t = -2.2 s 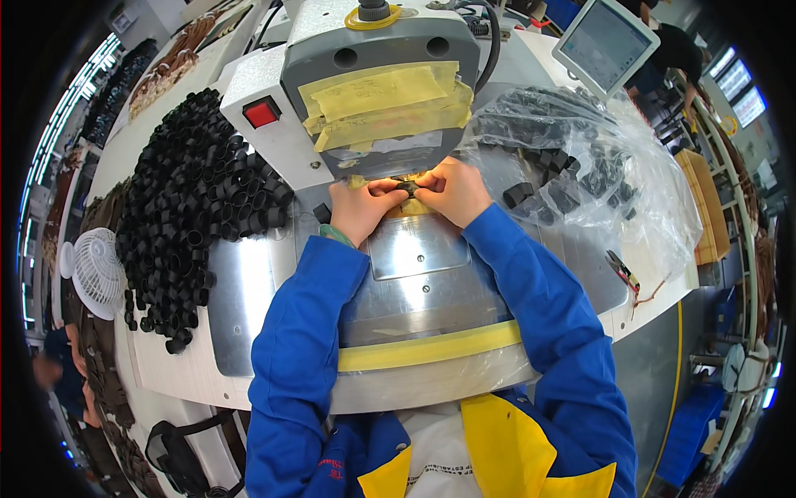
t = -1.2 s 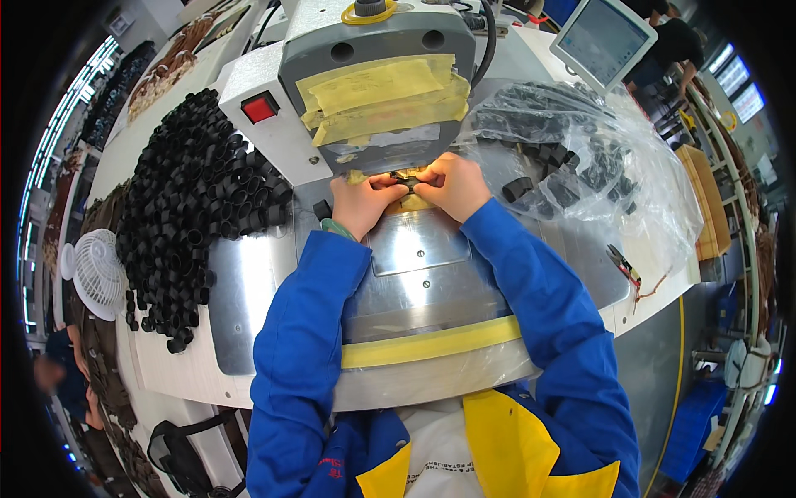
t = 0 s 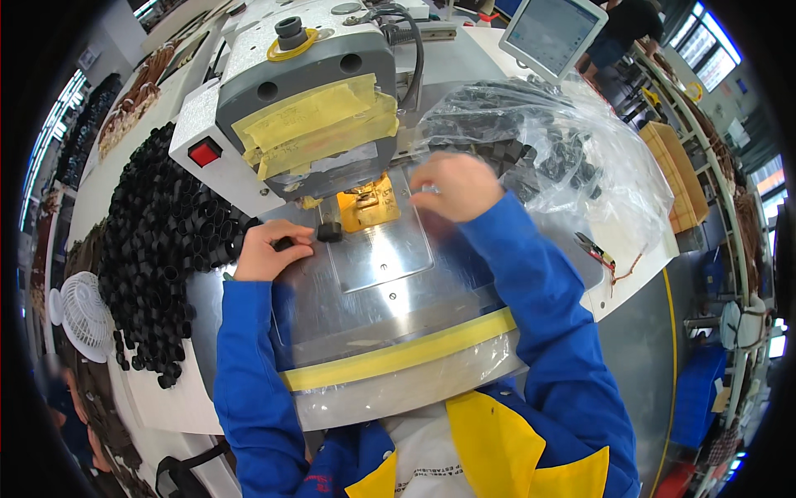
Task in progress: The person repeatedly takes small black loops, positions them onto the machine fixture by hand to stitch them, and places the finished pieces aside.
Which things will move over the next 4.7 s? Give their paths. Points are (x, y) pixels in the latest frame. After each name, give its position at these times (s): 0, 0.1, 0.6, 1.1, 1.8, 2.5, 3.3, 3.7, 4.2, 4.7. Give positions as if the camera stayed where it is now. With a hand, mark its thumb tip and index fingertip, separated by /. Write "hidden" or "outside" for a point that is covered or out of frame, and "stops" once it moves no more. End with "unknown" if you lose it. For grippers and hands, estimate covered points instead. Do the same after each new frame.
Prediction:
black fabric loop: (284, 244) (263, 234) (269, 229) (239, 245) stops
black fabric loop: hidden hidden (433, 170) (374, 246) (369, 211) (369, 198) (367, 197) (369, 196) (369, 197) (374, 226)
left hand: (305, 250)/(306, 230) (286, 237)/(288, 220) (288, 225)/(285, 216) (370, 260)/(374, 237) (337, 222)/(343, 217) (363, 204)/(354, 204) (363, 204)/(351, 203) (363, 204)/(352, 202) (365, 203)/(353, 201) (367, 238)/(355, 230)
right hand: (417, 204)/(423, 189) (457, 190)/(465, 177) (441, 166)/(433, 160) (377, 228)/(371, 229) (385, 220)/(376, 208) (378, 202)/(383, 189) (378, 202)/(385, 191) (375, 203)/(380, 189) (377, 202)/(383, 188) (379, 237)/(380, 221)

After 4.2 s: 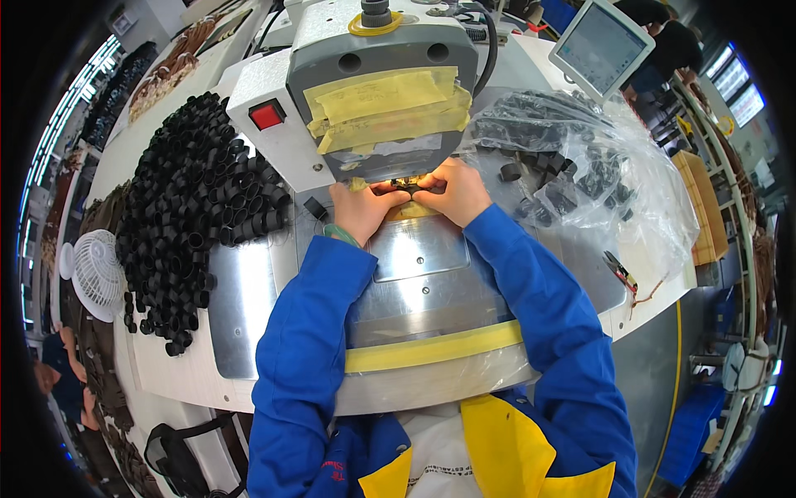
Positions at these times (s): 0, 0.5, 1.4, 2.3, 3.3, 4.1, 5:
black fabric loop: (410, 189) (413, 219) (406, 192) (410, 190) (403, 191) (398, 233) (319, 211)
black fabric loop: (510, 172) (510, 172) (510, 172) (510, 172) (510, 172) (510, 172) (426, 198)
left hand: (406, 195)/(393, 192) (405, 230)/(393, 221) (402, 200)/(389, 199) (403, 197)/(395, 193) (398, 198)/(387, 195) (378, 233)/(377, 216) (385, 232)/(389, 209)
right hand: (418, 196)/(425, 183) (417, 231)/(421, 215) (417, 201)/(421, 193) (421, 196)/(426, 187) (414, 198)/(420, 190) (402, 238)/(406, 225) (430, 197)/(420, 191)

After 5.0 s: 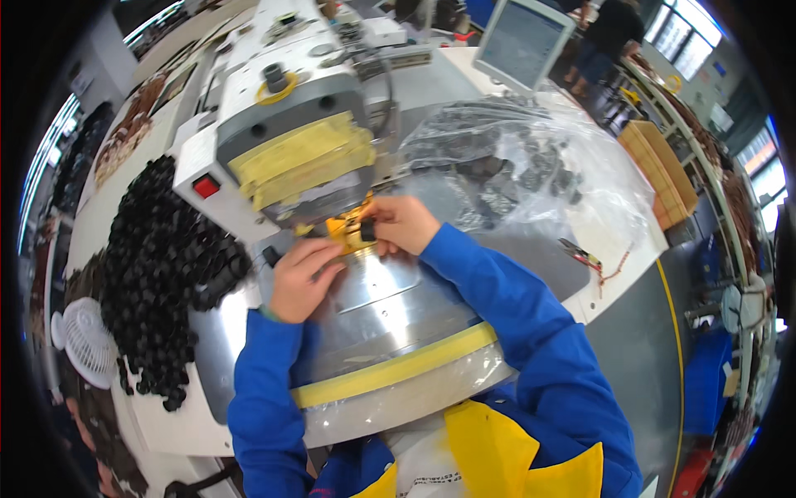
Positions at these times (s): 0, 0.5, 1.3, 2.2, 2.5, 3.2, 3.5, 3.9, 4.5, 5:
black fabric loop: (368, 229) (357, 252) (356, 237) (356, 224) (358, 223) (352, 223) (351, 224) (357, 223) (359, 246) (360, 254)
left hand: (337, 267)/(336, 246) (352, 267)/(350, 244) (335, 256)/(344, 247) (352, 231)/(342, 229) (352, 230)/(342, 228) (348, 231)/(338, 230) (349, 230)/(339, 229) (352, 229)/(342, 229) (347, 256)/(349, 249) (353, 256)/(347, 248)
right hand: (374, 227)/(364, 223) (363, 248)/(360, 240) (371, 245)/(369, 230) (366, 229)/(367, 219) (367, 228)/(372, 218) (361, 229)/(366, 217) (363, 230)/(369, 221) (367, 228)/(372, 218) (359, 256)/(367, 245) (372, 265)/(372, 253)

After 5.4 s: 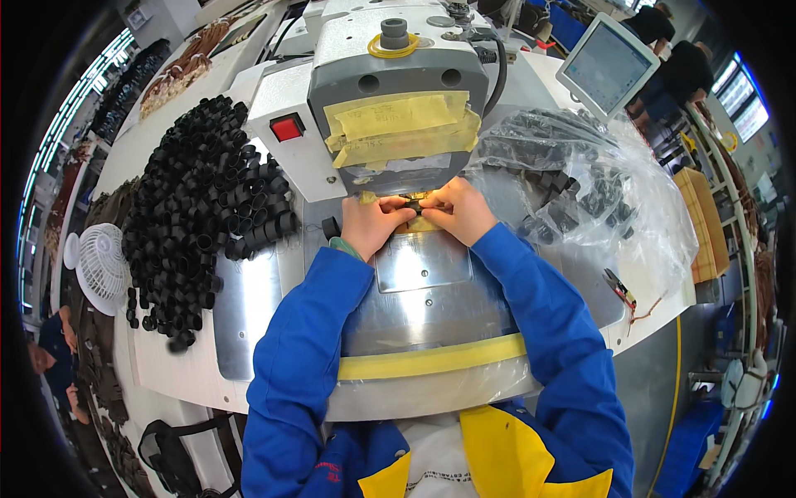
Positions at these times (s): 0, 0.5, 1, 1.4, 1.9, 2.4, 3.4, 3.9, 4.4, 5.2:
black fabric loop: (331, 228) (331, 228) (331, 228) (331, 228) (331, 228) (331, 228) (331, 228) (323, 221) (317, 216) (322, 213)
black fabric loop: (415, 207) (417, 206) (415, 205) (417, 205) (417, 205) (416, 205) (406, 249) hidden hidden hidden
left hand: (409, 212)/(402, 205) (411, 214)/(402, 206) (410, 212)/(401, 205) (409, 212)/(401, 207) (411, 211)/(401, 206) (408, 211)/(397, 206) (388, 253)/(387, 236) (326, 213)/(331, 203) (328, 214)/(331, 205) (331, 213)/(333, 199)
right hand: (427, 214)/(430, 205) (427, 213)/(433, 204) (426, 211)/(432, 204) (425, 211)/(433, 202) (426, 211)/(434, 202) (422, 212)/(429, 201) (410, 258)/(416, 243) (557, 176)/(561, 176) (525, 142)/(530, 145) (505, 207)/(507, 201)

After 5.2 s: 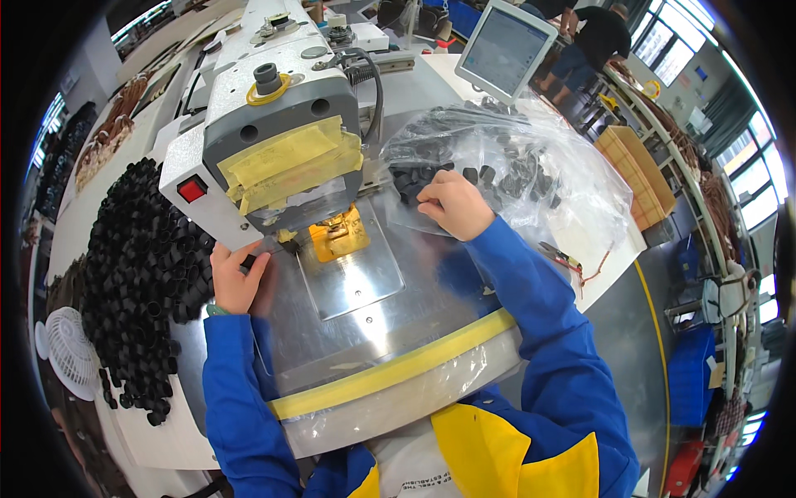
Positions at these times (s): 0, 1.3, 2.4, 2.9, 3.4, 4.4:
black fabric loop: (249, 261) (220, 288) stops
black fabric loop: hidden (340, 270) (338, 234) stops
left hand: (259, 259)/(257, 245) (339, 284)/(334, 263) (332, 241)/(324, 235) (330, 239)/(325, 234) (329, 242)/(322, 236) (330, 251)/(318, 240)
right hand: (420, 211)/(420, 205) (352, 268)/(350, 258) (347, 238)/(348, 228) (349, 237)/(354, 226) (343, 239)/(347, 224) (343, 245)/(344, 233)

